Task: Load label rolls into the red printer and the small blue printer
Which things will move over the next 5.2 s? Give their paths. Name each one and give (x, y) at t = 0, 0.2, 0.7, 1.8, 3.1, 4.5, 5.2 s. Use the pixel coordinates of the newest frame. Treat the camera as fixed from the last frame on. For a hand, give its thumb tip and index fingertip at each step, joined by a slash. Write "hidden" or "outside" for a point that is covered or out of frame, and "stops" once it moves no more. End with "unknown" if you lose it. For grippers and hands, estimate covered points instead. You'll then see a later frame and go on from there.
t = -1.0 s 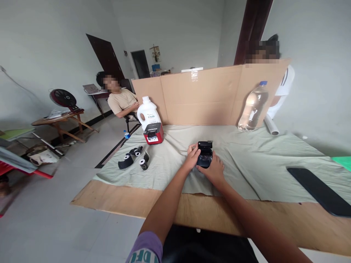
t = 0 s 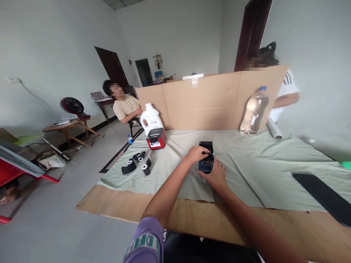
black label roll with white core: (146, 169) (146, 169) (146, 169) (145, 165) (207, 153) (207, 158) hidden
thin black label roll: hidden hidden (209, 154) (162, 167) stops
left hand: (207, 155)/(211, 154) (208, 158)/(211, 155) (208, 159)/(212, 154) (148, 170)/(142, 166) (210, 149)/(210, 148) (202, 155)/(206, 154) (202, 168)/(207, 165)
right hand: (200, 170)/(214, 156) (200, 170)/(215, 155) (201, 170)/(214, 156) (199, 169)/(214, 156) (212, 162)/(213, 163) (209, 164)/(211, 159) (213, 144)/(210, 144)

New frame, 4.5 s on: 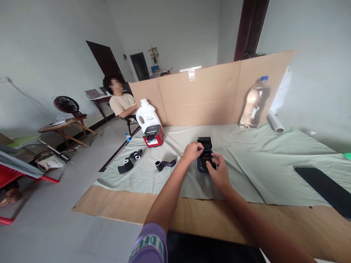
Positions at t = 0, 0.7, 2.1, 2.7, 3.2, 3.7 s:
small blue printer: (205, 160) (206, 160) (205, 163) (206, 162) (204, 163) (239, 135)
left hand: (201, 152)/(205, 151) (200, 165)/(206, 162) (193, 162)/(200, 156) (194, 162)/(199, 155) (204, 178)/(199, 154) (239, 147)/(232, 130)
right hand: (207, 161)/(210, 156) (212, 140)/(209, 141) (207, 156)/(208, 151) (207, 155)/(210, 154) (206, 169)/(205, 158) (237, 143)/(241, 131)

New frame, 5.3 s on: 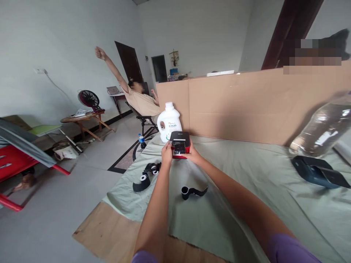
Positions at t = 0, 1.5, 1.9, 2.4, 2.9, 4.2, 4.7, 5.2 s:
red printer with black lid: (180, 145) (250, 193) (254, 195) (252, 194) (253, 198) (247, 176) (249, 178) hidden
thin black label roll: (186, 193) (186, 193) (186, 193) (186, 193) (186, 193) (186, 193) (186, 193) (187, 182)
left hand: (171, 143)/(172, 139) (241, 202)/(233, 182) (239, 200)/(239, 192) (235, 192)/(236, 195) (234, 189)/(232, 196) (234, 187)/(235, 192) (232, 185)/(235, 189) unknown
right hand: (180, 153)/(188, 134) (255, 215)/(267, 186) (258, 217)/(268, 190) (256, 215)/(266, 190) (259, 215)/(274, 186) (173, 163)/(170, 159) (173, 168)/(169, 160) (189, 186)/(191, 182)

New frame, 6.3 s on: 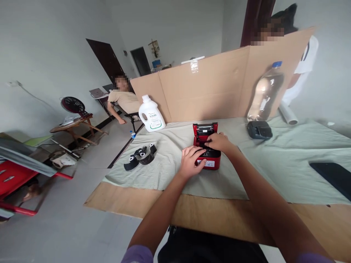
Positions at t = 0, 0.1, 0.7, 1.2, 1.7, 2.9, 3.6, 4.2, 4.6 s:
red printer with black lid: (207, 150) (207, 150) (209, 150) (209, 151) (209, 151) (165, 129) (157, 133) stops
left hand: (205, 159)/(206, 151) (205, 159)/(206, 151) (202, 158)/(204, 150) (192, 150)/(197, 148) (192, 151)/(197, 147) (154, 126)/(156, 124) (146, 130)/(146, 126) (219, 185)/(225, 174) (219, 185)/(224, 174)
right hand: (205, 143)/(207, 143) (208, 138)/(210, 138) (217, 143)/(217, 133) (216, 145)/(214, 135) (218, 146)/(214, 139) (163, 135)/(165, 120) (178, 150)/(176, 142) (256, 139)/(271, 133) (249, 133)/(267, 128)

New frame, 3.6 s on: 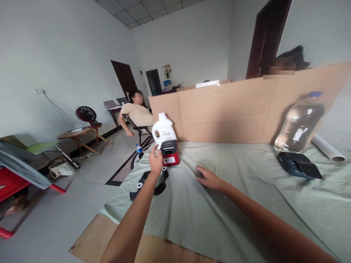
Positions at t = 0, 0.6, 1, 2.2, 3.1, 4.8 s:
small blue printer: (296, 164) (298, 165) (294, 160) (239, 193) (238, 191) (238, 188)
left hand: (161, 152)/(161, 147) (266, 250)/(270, 230) (266, 251)/(269, 229) (233, 212)/(234, 192) (229, 207)/(231, 187) (230, 184)/(229, 185)
right hand: (196, 179)/(193, 168) (297, 177)/(316, 171) (286, 167)/(308, 164) (230, 200)/(252, 189) (231, 201)/(253, 188) (233, 204)/(251, 186)

